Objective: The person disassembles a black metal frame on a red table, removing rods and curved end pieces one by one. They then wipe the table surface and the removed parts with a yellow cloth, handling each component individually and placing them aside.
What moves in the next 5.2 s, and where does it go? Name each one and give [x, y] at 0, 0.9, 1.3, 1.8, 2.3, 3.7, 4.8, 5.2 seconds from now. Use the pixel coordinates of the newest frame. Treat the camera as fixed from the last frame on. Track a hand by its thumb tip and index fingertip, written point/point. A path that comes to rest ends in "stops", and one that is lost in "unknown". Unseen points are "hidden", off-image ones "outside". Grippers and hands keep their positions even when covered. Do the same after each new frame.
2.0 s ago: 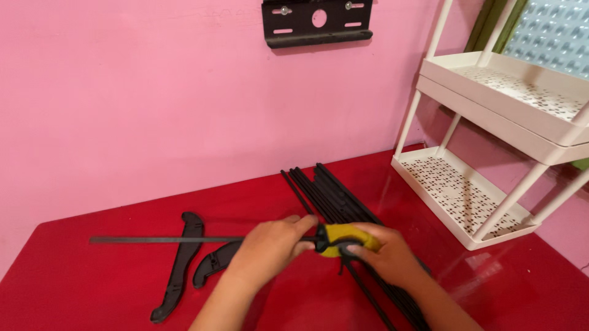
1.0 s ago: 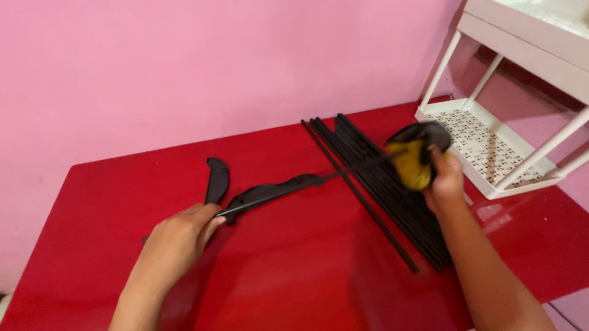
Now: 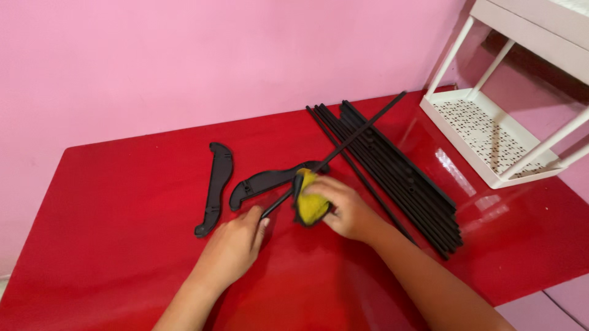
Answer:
black metal rod: [322, 165] [330, 138] [375, 129] [410, 126] [400, 128] [369, 104] [359, 54] [353, 71]
yellow cloth: [311, 198] [367, 184] stops
curved black end piece: [274, 179] [274, 179] [274, 179] [274, 179] [285, 202] [275, 208] stops
left hand: [267, 220]/[260, 220] [305, 246]/[297, 203] [279, 230]/[277, 212] [270, 229]/[262, 194] [271, 227]/[263, 199] [270, 231]/[262, 202] [270, 225]/[263, 196] [269, 225]/[262, 197]
right hand: [322, 213]/[309, 191] [307, 204]/[298, 201] [355, 165]/[346, 169] [362, 165]/[358, 165] [342, 178]/[347, 169] [320, 193]/[317, 177] [314, 198]/[313, 188] [313, 199]/[314, 192]

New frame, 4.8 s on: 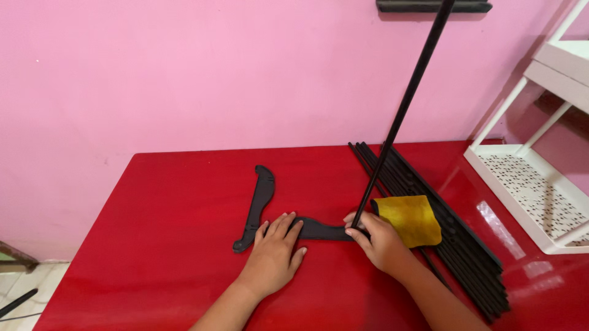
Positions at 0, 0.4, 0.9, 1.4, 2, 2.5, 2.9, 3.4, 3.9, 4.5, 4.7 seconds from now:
black metal rod: [405, 105] [397, 118] [391, 147] [384, 145] [383, 121] [386, 130] [381, 128] [380, 128] [386, 97] [370, 78] [361, 76]
curved black end piece: [318, 230] [318, 230] [318, 230] [318, 230] [318, 230] [318, 230] [318, 230] [318, 230] [318, 230] [301, 216] [299, 208]
left hand: [304, 249]/[299, 221] [302, 249]/[299, 222] [302, 249]/[298, 221] [301, 249]/[298, 221] [299, 248]/[296, 222] [304, 240]/[303, 219] [368, 202]/[374, 197] [369, 200]/[360, 218] [368, 194]/[356, 216] [346, 158]/[350, 181] [344, 151]/[345, 173]
right hand: [348, 230]/[347, 221] [347, 231]/[349, 225] [350, 234]/[349, 227] [346, 233]/[349, 227] [382, 130]/[365, 153] [396, 137]/[376, 162] [392, 139]/[372, 165] [377, 139]/[359, 160] [419, 41]/[390, 46] [375, 28]/[361, 41] [366, 27]/[352, 35]

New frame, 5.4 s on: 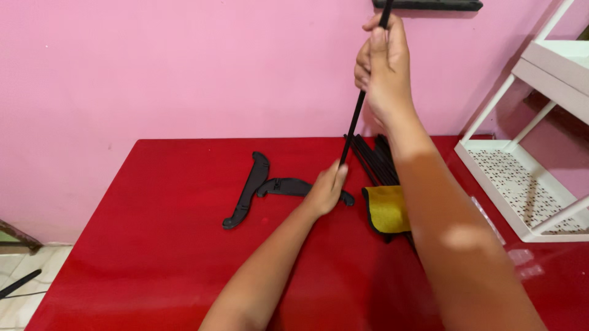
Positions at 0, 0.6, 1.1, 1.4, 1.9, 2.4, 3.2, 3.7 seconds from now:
black metal rod: [366, 83] [353, 91] [360, 107] [365, 112] [362, 111] [355, 98] [320, 84] [309, 88]
yellow cloth: [388, 210] [388, 210] [388, 210] [388, 210] [438, 213] [439, 210] [446, 199] [388, 184]
curved black end piece: [301, 188] [291, 193] [308, 193] [312, 202] [315, 200] [309, 195] [290, 179] [281, 178]
black metal rod: [375, 179] [375, 179] [375, 179] [375, 179] [388, 189] [388, 184] [397, 165] [332, 189]
left hand: [345, 167]/[346, 171] [335, 195]/[334, 181] [254, 212]/[239, 188] [246, 202]/[234, 188] [286, 215]/[282, 194] [280, 208]/[272, 192] [271, 201]/[258, 192] [270, 201]/[253, 183]
right hand: [374, 29]/[362, 34] [340, 148]/[341, 133] [347, 209]/[346, 196] [354, 205]/[348, 196] [383, 194]/[391, 186] [387, 189]/[388, 178] [396, 176]/[398, 162] [341, 206]/[337, 191]

